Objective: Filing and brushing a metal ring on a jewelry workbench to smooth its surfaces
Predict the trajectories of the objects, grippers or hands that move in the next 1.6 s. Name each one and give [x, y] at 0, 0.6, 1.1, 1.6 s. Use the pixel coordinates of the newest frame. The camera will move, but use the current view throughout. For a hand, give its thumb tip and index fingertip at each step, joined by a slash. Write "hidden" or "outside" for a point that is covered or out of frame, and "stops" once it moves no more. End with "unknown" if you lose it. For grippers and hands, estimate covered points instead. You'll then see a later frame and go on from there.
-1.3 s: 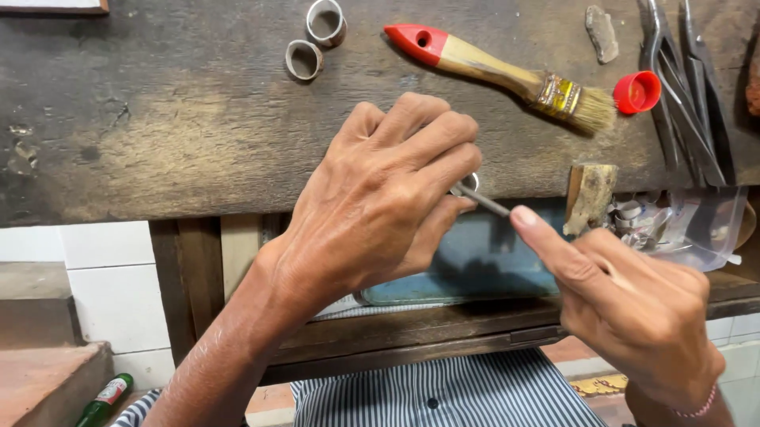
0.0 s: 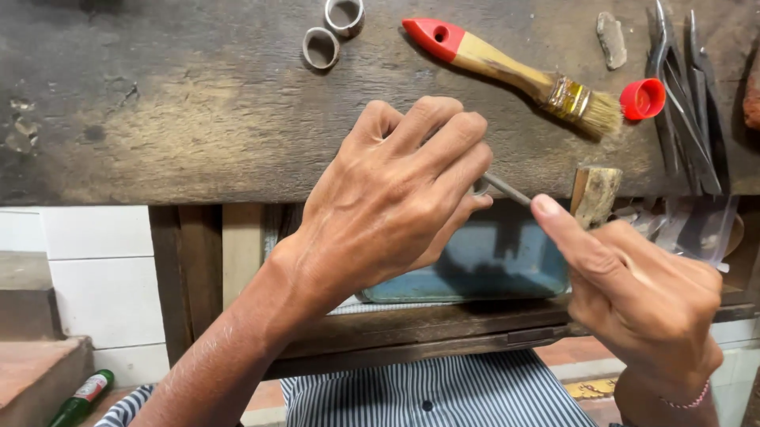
thin metal file: [513, 192] [490, 184] [487, 186] [484, 189]
left hand: [487, 184]/[462, 167] [467, 191]/[471, 175] [476, 178]/[474, 172] [491, 178]/[472, 172]
right hand: [593, 224]/[546, 206] [576, 214]/[510, 195] [550, 211]/[497, 191] [555, 217]/[504, 197]

